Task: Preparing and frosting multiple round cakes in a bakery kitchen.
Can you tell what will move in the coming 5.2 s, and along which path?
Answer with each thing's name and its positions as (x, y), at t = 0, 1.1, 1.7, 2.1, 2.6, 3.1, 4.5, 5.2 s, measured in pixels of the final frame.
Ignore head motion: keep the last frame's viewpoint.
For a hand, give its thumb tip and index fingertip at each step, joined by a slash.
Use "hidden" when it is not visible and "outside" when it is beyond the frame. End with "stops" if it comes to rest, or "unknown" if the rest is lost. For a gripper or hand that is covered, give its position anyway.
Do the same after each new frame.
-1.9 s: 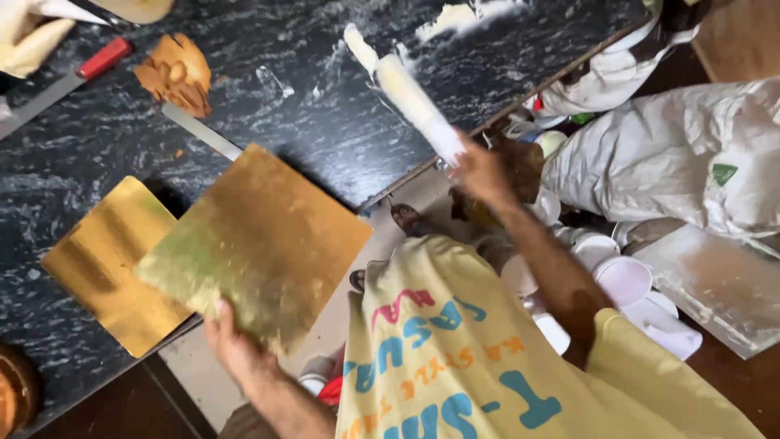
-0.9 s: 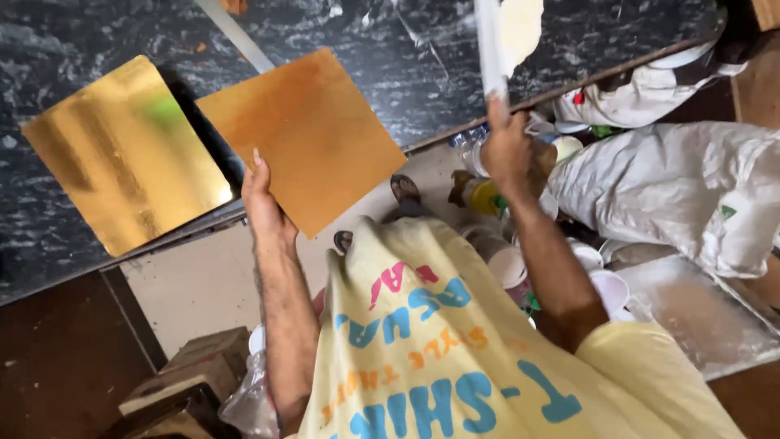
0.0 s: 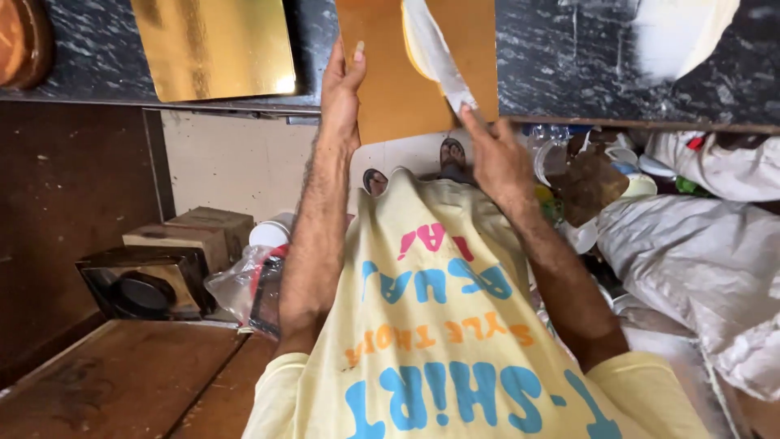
large square gold cake board: (417, 61) hidden hidden hidden outside stops
square gold cake board: (213, 43) (213, 43) (181, 7) (128, 25) (1, 111) outside stops
square gold cake board: hidden hidden hidden (180, 11) (180, 11) (181, 17) (48, 112) (122, 70)
blue-handled palette knife: (448, 76) (327, 38) (234, 15) (318, 39) (611, 80) (564, 14) outside (551, 73)
right hand: (472, 144)/(466, 110) (315, 112)/(318, 71) (250, 69)/(228, 36) (329, 115)/(327, 86) (586, 124)/(605, 99) (555, 79)/(562, 47) (477, 26)/outside outside

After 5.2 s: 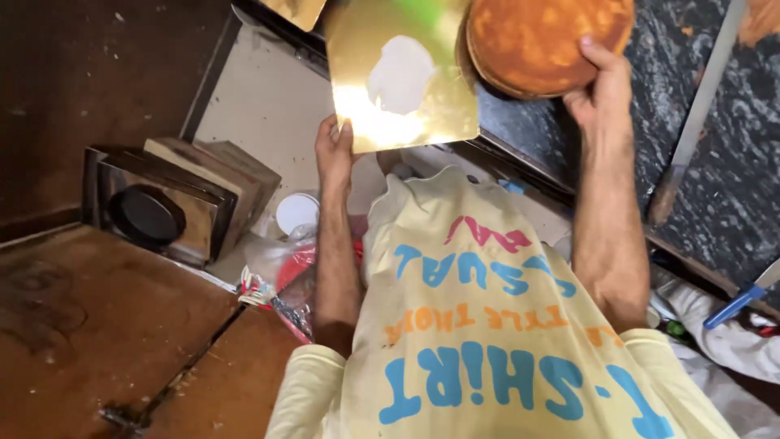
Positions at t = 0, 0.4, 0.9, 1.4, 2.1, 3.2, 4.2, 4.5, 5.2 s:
square gold cake board: (292, 12) (292, 12) (292, 12) (292, 12) outside outside outside outside (315, 5)
square gold cake board: (402, 71) (481, 73) (495, 66) (502, 43) outside stops
round golden sponge cake: (548, 27) (499, 64) (509, 56) (521, 26) outside stops
left hand: (348, 123)/(345, 114) (416, 100)/(407, 88) (455, 73)/(430, 42) (427, 102)/(419, 101) (330, 38)/(327, 37) (239, 59)/(246, 52) outside outside (218, 22)/(231, 29)
right hand: (584, 43)/(579, 24) (552, 66)/(580, 44) (531, 98)/(579, 64) (466, 58)/(500, 8) outside outside outside outside outside

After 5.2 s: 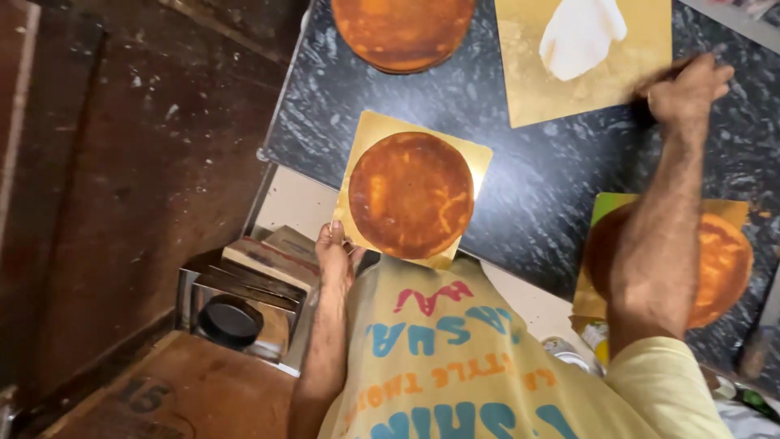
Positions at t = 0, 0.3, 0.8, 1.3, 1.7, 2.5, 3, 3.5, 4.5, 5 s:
large square gold cake board: (583, 44) (566, 77) (537, 189) (537, 189) (537, 189) (537, 189) (537, 189) (570, 259) (362, 299) (154, 200)
square gold cake board: (412, 189) (344, 184) (365, 153) (239, 143) stops
square gold cake board: (652, 262) (652, 262) (652, 262) (652, 262) (652, 262) (652, 262) (652, 262) (652, 262) (640, 301) (547, 233)
round golden sponge cake: (676, 266) (676, 266) (676, 266) (676, 266) (676, 266) (676, 266) (676, 266) (676, 266) (650, 304) (580, 241)
round brown sponge cake: (412, 195) (336, 188) (361, 154) (227, 138) stops
large round brown sponge cake: (402, 18) (402, 18) (440, 51) (492, 125) (539, 190) (533, 176) (559, 197) (595, 303) (321, 318) (115, 226)
left hand: (334, 225)/(344, 227) (277, 219)/(285, 221) (300, 200)/(304, 194) (290, 243)/(276, 229) (497, 189)/(471, 143) (581, 208)/(587, 154) (515, 174)/(464, 140) (487, 246)/(512, 236) (294, 369)/(322, 325) (133, 295)/(154, 246)
right hand: (644, 89)/(678, 67) (589, 160)/(607, 148) (491, 74)/(483, 88) unknown

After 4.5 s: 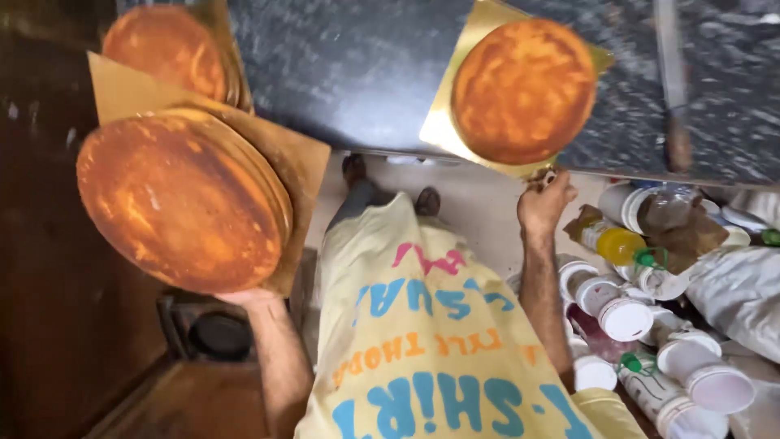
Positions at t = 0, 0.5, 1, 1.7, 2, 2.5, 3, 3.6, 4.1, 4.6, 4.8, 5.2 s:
large square gold cake board: (213, 171) outside outside outside outside hidden hidden hidden hidden hidden hidden hidden
square gold cake board: (514, 91) (351, 29) outside outside stops
round golden sponge cake: (526, 90) (365, 14) outside outside stops
large round brown sponge cake: (183, 201) outside outside outside outside hidden hidden hidden hidden hidden hidden hidden
long wooden-handled knife: (670, 67) (670, 67) (670, 67) (670, 67) (512, 51) (365, 68) outside hidden hidden hidden hidden hidden
long red-handled serrated knife: hidden hidden outside outside outside outside outside outside (340, 10) (571, 111) (555, 101) (486, 104)
pile of brown cake trimmings: hidden hidden hidden hidden hidden outside outside outside outside outside outside (419, 49)
left hand: (194, 273)/(215, 230) (35, 251)/(48, 206) outside outside outside (410, 112)/(400, 90) (230, 13)/(234, 12) (155, 108)/(160, 107) (229, 18)/(237, 16) outside outside (416, 30)/(409, 5)
right hand: (541, 183)/(553, 165) (393, 121)/(401, 86) (226, 15)/outside (397, 130)/(410, 121) (496, 110)/(523, 90) (426, 144)/(437, 116) outside outside outside (548, 107)/(558, 98) (536, 94)/(545, 79) (496, 65)/(487, 50)

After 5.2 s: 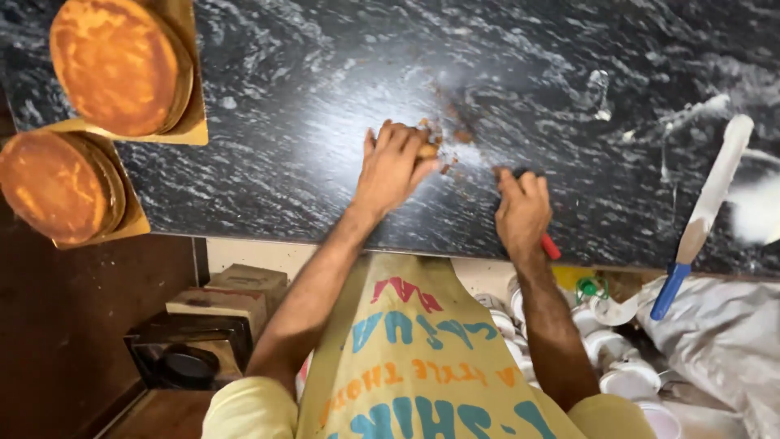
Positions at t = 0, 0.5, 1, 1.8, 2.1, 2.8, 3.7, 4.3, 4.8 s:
long red-handled serrated knife: (481, 152) (473, 86) (428, 69) (416, 216) (384, 168) (258, 237) (353, 274) (306, 173) (179, 33)
pile of brown cake trimmings: (427, 146) (400, 157) (371, 151) (356, 192) (297, 171) (219, 240) hidden hidden hidden
metal baking tray of cake scraps: hidden hidden hidden hidden (227, 244) (249, 250) (202, 235) hidden hidden
left hand: (432, 159)/(424, 132) (358, 159)/(344, 151) (191, 279)/(179, 271) (204, 213)/(213, 209) (204, 257)/(218, 252) (230, 291)/(242, 283) (179, 260)/(192, 256) (181, 221)/(187, 217) (190, 333)/(200, 327)
right hand: (510, 185)/(501, 170) (475, 125)/(465, 112) (409, 102)/(394, 95) (373, 261)/(376, 248) (363, 226)/(360, 211) (283, 266)/(271, 258) (420, 307)/(392, 286) (397, 217)/(372, 196) (211, 24)/outside

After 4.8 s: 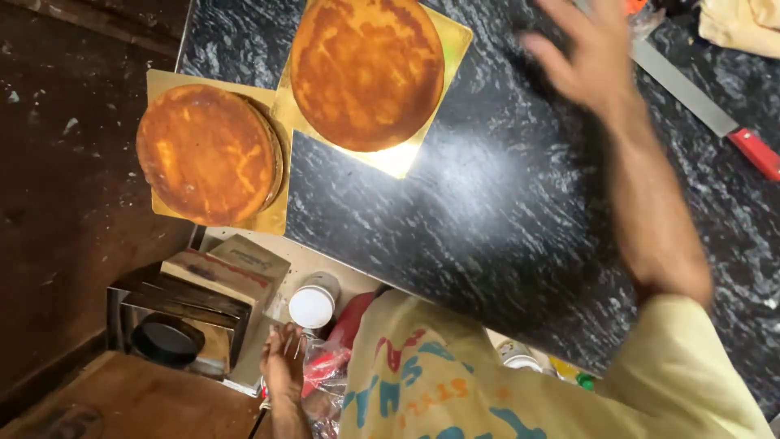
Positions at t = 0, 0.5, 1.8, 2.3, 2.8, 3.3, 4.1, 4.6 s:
large square gold cake board: hidden hidden hidden hidden outside outside (514, 85) (573, 264)
large round brown sponge cake: hidden hidden hidden hidden outside outside (528, 122) (575, 270)
crumpled beige cleaning rag: hidden hidden (360, 236) (498, 186) (512, 209) stops
round grey cake turntable: hidden hidden hidden hidden outside outside (517, 154) (562, 281)
left hand: (271, 333)/(275, 327) (265, 361)/(280, 344) (345, 334)/(362, 310) (391, 244)/(438, 234) outside outside (346, 142)/(393, 105) (512, 289)/(526, 273)

